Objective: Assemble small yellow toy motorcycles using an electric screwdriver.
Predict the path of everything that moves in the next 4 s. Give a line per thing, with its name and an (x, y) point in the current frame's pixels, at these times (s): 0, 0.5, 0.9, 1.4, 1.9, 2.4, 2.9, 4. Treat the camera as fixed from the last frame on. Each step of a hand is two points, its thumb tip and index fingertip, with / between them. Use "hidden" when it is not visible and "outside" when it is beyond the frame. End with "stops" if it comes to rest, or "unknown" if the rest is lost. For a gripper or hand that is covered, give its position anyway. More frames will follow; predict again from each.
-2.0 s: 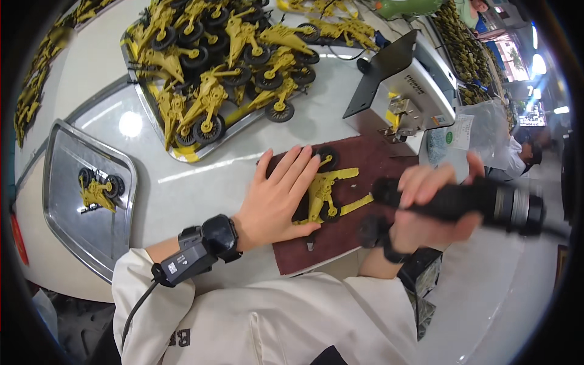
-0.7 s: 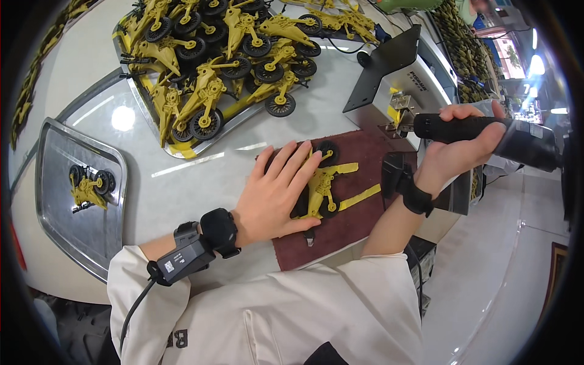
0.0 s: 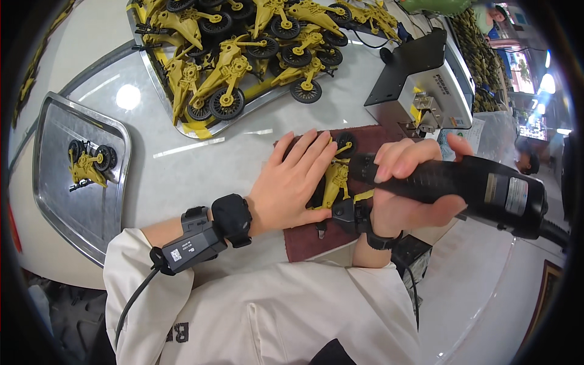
black electric screwdriver: (452, 185) (453, 207) (439, 174) (502, 172) (467, 192) (455, 148) (487, 208) (435, 243)
left hand: (326, 211)/(334, 144) (326, 210)/(336, 143) (324, 211)/(339, 146) (328, 214)/(342, 153) (325, 213)/(342, 155) (326, 213)/(342, 154) (326, 215)/(344, 158) (324, 216)/(345, 160)
right hand: (462, 234)/(458, 131) (471, 261)/(483, 157) (427, 220)/(437, 124) (524, 230)/(533, 150) (487, 258)/(501, 143) (477, 199)/(459, 105) (504, 265)/(527, 170) (435, 286)/(454, 206)

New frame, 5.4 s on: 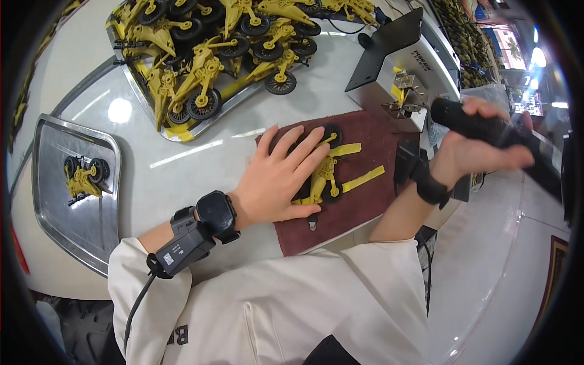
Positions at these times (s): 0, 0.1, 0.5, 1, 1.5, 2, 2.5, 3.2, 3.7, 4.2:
black electric screwdriver: (497, 137) (492, 111) (443, 228) (408, 234) (407, 227) (407, 234) (448, 213) (446, 155) (436, 153) (434, 143)
yellow toy motorcycle: (321, 173) (322, 173) (322, 172) (320, 173) (319, 173) (320, 174) (320, 173) (61, 180) (57, 150) (57, 150)
yellow toy motorcycle: (203, 71) (203, 71) (203, 71) (203, 71) (203, 71) (203, 71) (203, 71) (203, 71) (192, 76) (334, 149)
left hand: (315, 207)/(326, 146) (315, 207)/(327, 147) (314, 204)/(327, 144) (311, 201)/(326, 144) (309, 203)/(326, 145) (311, 204)/(327, 146) (310, 204)/(325, 148) (74, 191)/(53, 182) (205, 121)/(221, 56) (323, 203)/(338, 158)
right hand: (530, 170)/(519, 108) (524, 120)/(502, 84) (451, 290)/(470, 171) (393, 295)/(418, 181) (375, 283)/(406, 184) (388, 292)/(415, 191) (456, 245)/(456, 170) (438, 146)/(435, 123) (434, 148)/(440, 115) (433, 129)/(448, 113)

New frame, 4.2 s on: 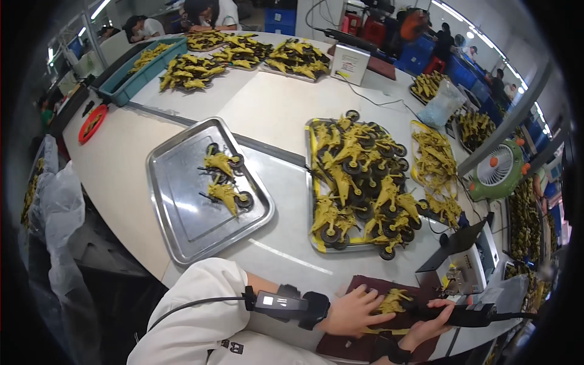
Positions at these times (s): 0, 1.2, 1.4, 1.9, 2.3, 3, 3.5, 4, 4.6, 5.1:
black electric screwdriver: (452, 314) (447, 335) (447, 325) (442, 318) (496, 309) (480, 328) (448, 322) (437, 304) (494, 291) (458, 309)
yellow toy motorcycle: (391, 302) (376, 311) stops
left hand: (364, 331)/(390, 308) (362, 329)/(390, 288) (361, 329)/(388, 287) (362, 330)/(390, 291) (365, 331)/(391, 295) (360, 333)/(387, 294) (357, 331)/(390, 287) (357, 329)/(390, 288) (359, 330)/(389, 290) (359, 331)/(388, 293)
right hand: (454, 304)/(470, 296) (447, 361)/(474, 308) (449, 344)/(469, 297) (433, 321)/(445, 295) (504, 307)/(510, 285) (487, 338)/(498, 303) (456, 339)/(468, 291) (425, 323)/(437, 279) (507, 282)/(508, 272) (463, 316)/(470, 281)

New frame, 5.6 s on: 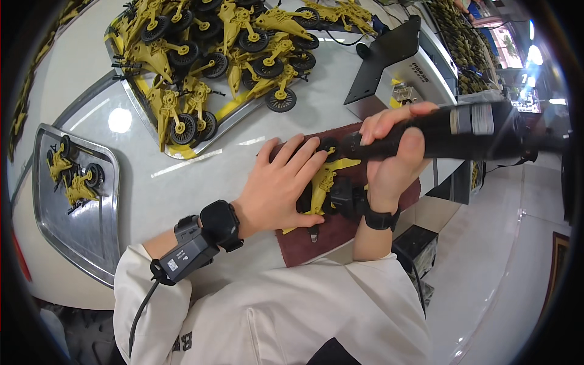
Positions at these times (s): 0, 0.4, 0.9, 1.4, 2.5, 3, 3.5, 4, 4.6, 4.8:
black electric screwdriver: (429, 135) (498, 133) (433, 261) (430, 227) (417, 262) (423, 257) (415, 256) (400, 248) (445, 172) (428, 161)
yellow toy motorcycle: (321, 184) (322, 184) (322, 185) (322, 187) (320, 182) (322, 184) (323, 185) (320, 180) (290, 187) (239, 168)
left hand: (318, 217)/(324, 152) (318, 217)/(324, 153) (316, 214)/(325, 151) (316, 214)/(325, 151) (313, 212)/(325, 147) (310, 211)/(325, 149) (311, 211)/(325, 149) (307, 206)/(320, 143) (281, 215)/(297, 169) (198, 215)/(200, 178)
right hand: (408, 134)/(416, 105) (509, 115)/(504, 100) (439, 300)/(469, 210) (419, 248)/(425, 186) (406, 301)/(447, 209) (396, 289)/(437, 205) (388, 293)/(442, 211) (379, 283)/(393, 204) (459, 159)/(455, 134) (447, 151)/(439, 129)

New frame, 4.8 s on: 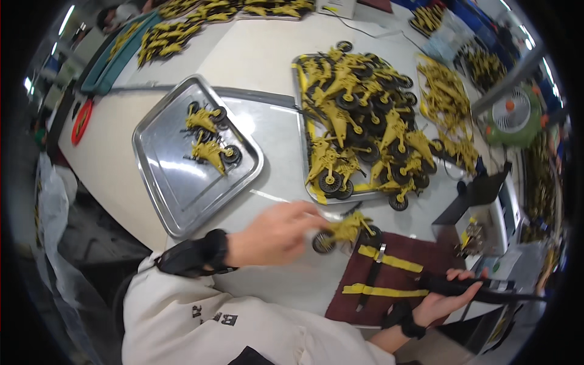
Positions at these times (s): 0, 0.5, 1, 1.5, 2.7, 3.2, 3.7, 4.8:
black electric screwdriver: (465, 287) (464, 287) (463, 287) (462, 286) (465, 283) (503, 311) (500, 293) (471, 299)
yellow toy motorcycle: (347, 229) (336, 230) (255, 234) (197, 163) hidden hidden hidden hidden
yellow toy motorcycle: (343, 87) (343, 87) (343, 87) (343, 87) (345, 76) (385, 276) stops
left hand: (295, 241)/(319, 219) (312, 247)/(333, 233) (235, 224)/(245, 197) (213, 181)/(197, 145) (335, 86)/(350, 62) (370, 300)/(401, 265) (370, 295)/(398, 247) (368, 298)/(400, 249)
right hand: (482, 282)/(485, 265) (477, 284)/(479, 266) (477, 285)/(481, 266) (476, 285)/(480, 267) (475, 280)/(480, 264) (517, 331)/(533, 288) (508, 305)/(519, 263) (473, 318)/(492, 273)

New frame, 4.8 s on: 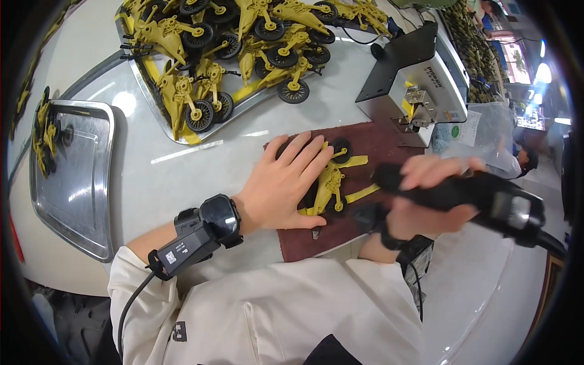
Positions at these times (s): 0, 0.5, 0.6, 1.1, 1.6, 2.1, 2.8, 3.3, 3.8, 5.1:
black electric screwdriver: (461, 194) (487, 144) (469, 197) (435, 186) (433, 173) (511, 167) (462, 174) (453, 174) (448, 143) (444, 257)
right hand: (475, 223)/(476, 153) (507, 138)/(494, 104) (483, 223)/(483, 143) (452, 228)/(445, 132) (411, 195)/(424, 124) (534, 164)/(537, 138) (477, 190)/(470, 116) (481, 202)/(473, 128) (463, 149)/(444, 101) (437, 299)/(478, 218)

